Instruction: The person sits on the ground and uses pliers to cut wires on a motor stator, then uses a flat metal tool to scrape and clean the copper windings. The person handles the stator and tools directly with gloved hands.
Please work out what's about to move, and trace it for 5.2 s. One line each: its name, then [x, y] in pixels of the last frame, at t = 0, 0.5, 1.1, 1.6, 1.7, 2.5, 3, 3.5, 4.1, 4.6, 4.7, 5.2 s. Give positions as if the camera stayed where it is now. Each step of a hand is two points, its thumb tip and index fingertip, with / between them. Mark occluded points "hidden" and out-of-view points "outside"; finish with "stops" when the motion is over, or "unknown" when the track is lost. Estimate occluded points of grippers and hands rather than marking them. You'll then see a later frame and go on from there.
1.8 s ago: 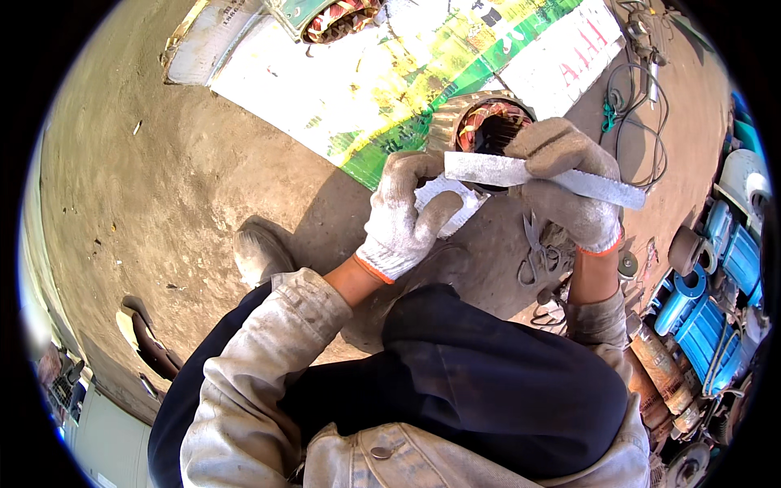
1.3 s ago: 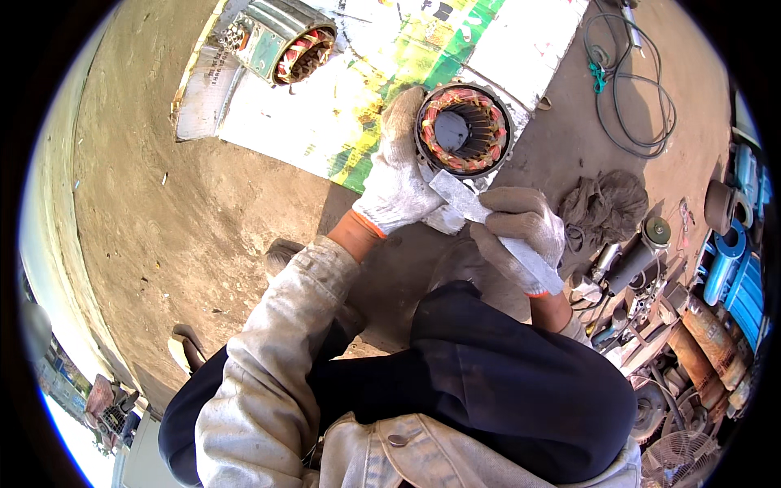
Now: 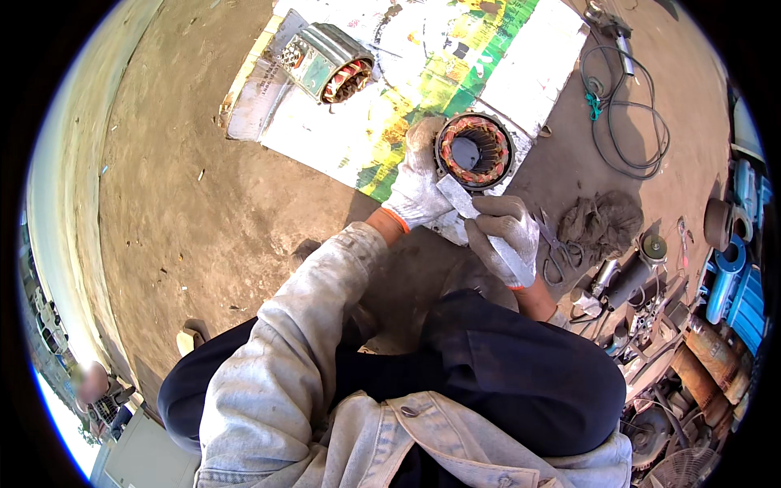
flat metal saw blade: [486, 228] [489, 242] [477, 233] [476, 225] [493, 240] [578, 189] [542, 185] [546, 181] [548, 179] [537, 185] [536, 183] [546, 176]
round motor stator with copper windings: [472, 151] [471, 152] [470, 151] [470, 151] [468, 151] [476, 150] [482, 151] [485, 150] [487, 147] [500, 133] stops
left hand: [474, 181]/[448, 122] [476, 185]/[444, 124] [471, 182]/[441, 123] [467, 189]/[434, 123] [468, 195]/[430, 122] [456, 171]/[424, 115] [447, 143]/[460, 120] [446, 143]/[464, 122] [455, 140]/[473, 120] [499, 167]/[511, 151] stops
right hand: [470, 227]/[477, 227] [470, 236]/[483, 238] [459, 225]/[471, 225] [453, 225]/[466, 219] [476, 235]/[483, 231] [564, 188]/[570, 179] [525, 178]/[538, 178] [527, 175]/[541, 176] [528, 171]/[542, 171] [519, 178]/[534, 180] [516, 176]/[532, 177] [526, 171]/[542, 173]

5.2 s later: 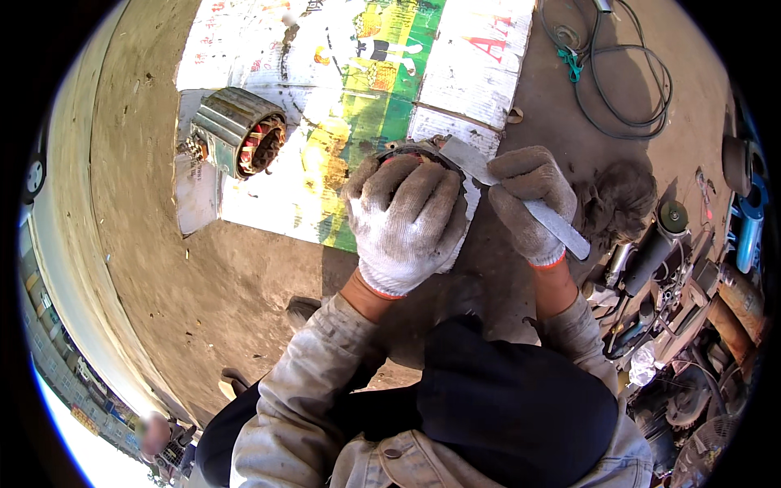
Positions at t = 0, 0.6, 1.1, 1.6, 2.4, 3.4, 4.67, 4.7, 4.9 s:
flat metal saw blade: [515, 193] [518, 176] [505, 169] [506, 154] [510, 159] [508, 157] [503, 153] [503, 153] [504, 164]
left hand: [450, 198]/[455, 179] [455, 198]/[459, 180] [457, 199]/[458, 178] [459, 199]/[460, 181] [459, 200]/[460, 185] [459, 203]/[464, 182] [446, 198]/[450, 185] [442, 199]/[446, 186] [427, 201]/[427, 188]
right hand: [489, 190]/[507, 192] [490, 181]/[505, 179] [481, 179]/[495, 175] [482, 166]/[493, 162] [479, 169]/[497, 166] [482, 167]/[499, 161] [477, 165]/[494, 160] [478, 165]/[494, 161] [476, 168]/[488, 163]

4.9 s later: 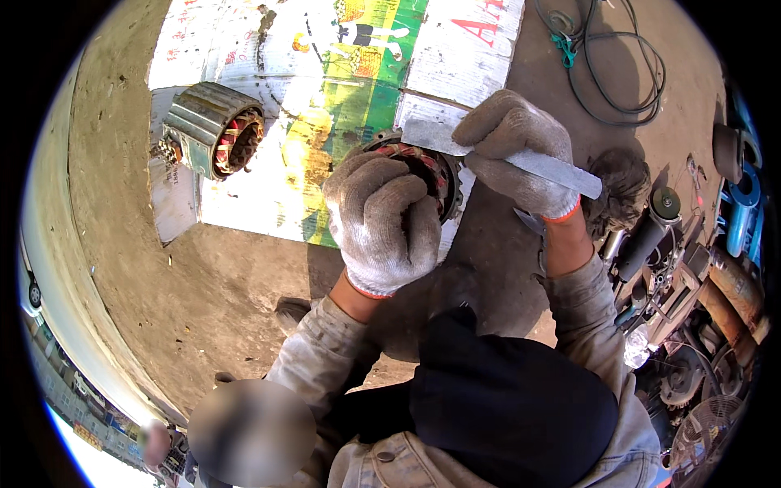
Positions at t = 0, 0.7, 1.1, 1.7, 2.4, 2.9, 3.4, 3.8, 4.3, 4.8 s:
flat metal saw blade: [502, 154] [499, 146] [553, 222] [459, 242] [492, 185] [484, 196] [482, 267] [452, 281] [441, 283] [431, 275]
round motor stator with copper windings: [410, 174] [400, 189] [400, 189] [400, 189] [400, 189] [400, 189] [415, 213] [419, 231] [423, 238] [425, 243]
left hand: [419, 194]/[420, 181] [309, 165]/[313, 147] [445, 268]/[435, 235] [384, 209]/[416, 204] [309, 113]/[340, 105] [345, 167]/[341, 100] [422, 173]/[441, 162] [413, 192]/[436, 181] [427, 195]/[446, 184] [433, 197]/[450, 188]
right hand: [471, 158]/[485, 152] [467, 145]/[478, 138] [530, 238]/[530, 226] [486, 269]/[478, 258] [498, 229]/[482, 209] [505, 260]/[497, 226] [547, 311]/[536, 281] [493, 318]/[487, 295] [487, 324]/[484, 306] [472, 328]/[468, 310]

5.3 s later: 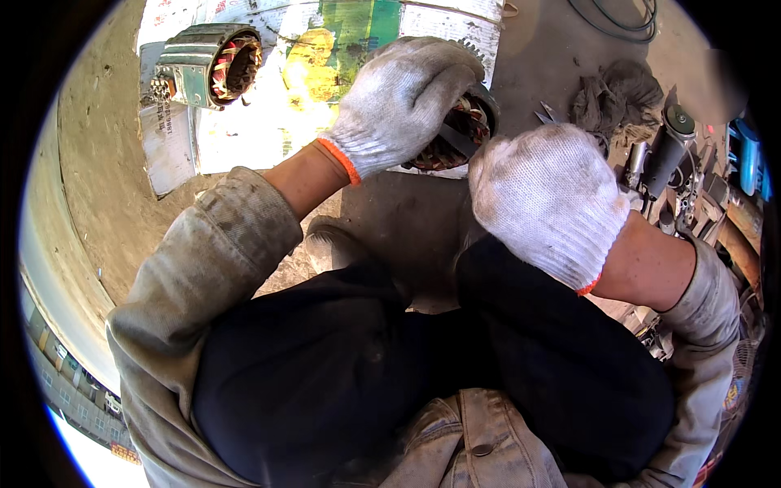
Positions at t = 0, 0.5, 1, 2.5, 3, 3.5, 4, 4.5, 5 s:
flat metal saw blade: [461, 144] [459, 137] [474, 149] [492, 163] [468, 150] [447, 133] [497, 156] [482, 158] [477, 143]
left hand: [460, 76]/[469, 69] [458, 74]/[469, 68] [452, 64]/[463, 62] [462, 74]/[472, 70] [459, 68]/[471, 65] [469, 69]/[469, 58] [475, 73]/[472, 61] [485, 81]/[483, 69] [482, 76]/[480, 66]
right hand: [521, 223]/[496, 196] [527, 223]/[491, 190] [540, 195]/[527, 161] [552, 218]/[531, 176] [518, 208]/[498, 179] [491, 187]/[482, 169] [556, 200]/[537, 164] [540, 208]/[507, 163] [519, 186]/[499, 162]

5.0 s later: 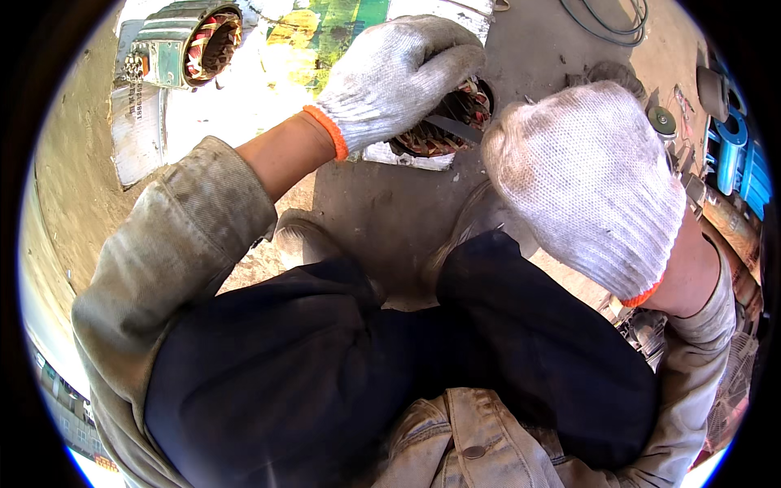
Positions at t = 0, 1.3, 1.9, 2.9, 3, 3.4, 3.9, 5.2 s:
flat metal saw blade: [464, 131] [511, 153] [505, 146] [505, 149] [463, 133] [504, 145] [505, 136] [475, 130]
round motor stator with copper windings: [444, 111] [461, 116] [455, 114] [464, 115] [438, 116] [456, 115] [448, 113] [446, 112]
left hand: [470, 63]/[467, 55] [492, 67]/[482, 54] [486, 61]/[481, 60] [496, 66]/[484, 53] [485, 66]/[474, 53] [494, 65]/[481, 50] [483, 58]/[477, 53] [486, 58]/[479, 55]
right hand: [508, 176]/[487, 151] [575, 188]/[549, 151] [573, 190]/[547, 150] [560, 183]/[532, 155] [551, 175]/[522, 150] [563, 177]/[538, 152] [582, 167]/[556, 136] [534, 172]/[495, 144]

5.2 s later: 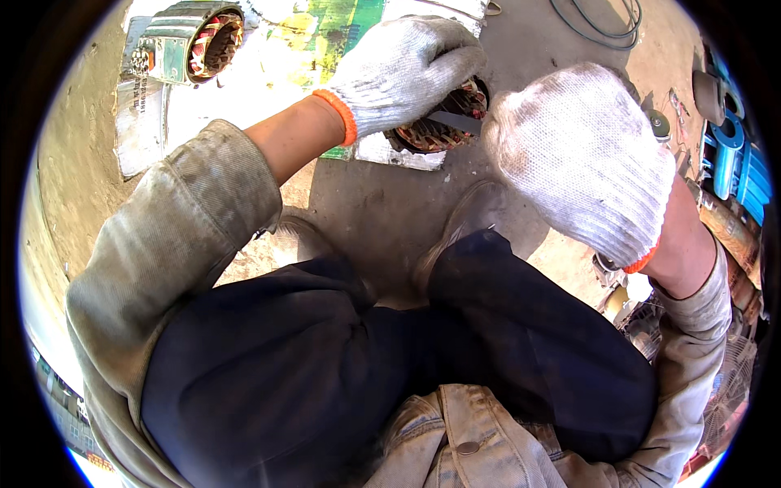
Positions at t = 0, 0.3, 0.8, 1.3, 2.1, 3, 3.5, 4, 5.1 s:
flat metal saw blade: [464, 123] [454, 115] [444, 114] [446, 109] [447, 113] [451, 103] [444, 94] [443, 103] [462, 114]
round motor stator with copper windings: [438, 110] [435, 106] [432, 105] [440, 100] [440, 104] [435, 101] [434, 100] [429, 95] [427, 105]
left hand: [477, 57]/[472, 56] [476, 52]/[468, 53] [476, 45]/[464, 46] [469, 36]/[454, 44] [488, 58]/[472, 50] [486, 50]/[476, 44] [488, 48]/[476, 42] [463, 25]/[449, 37] [487, 55]/[478, 48]
right hand: [522, 165]/[482, 137] [522, 167]/[473, 135] [482, 162]/[480, 150] [492, 171]/[486, 158] [507, 177]/[485, 147] [502, 137]/[501, 116] [478, 138]/[479, 119] [491, 138]/[490, 121] [565, 166]/[536, 139]

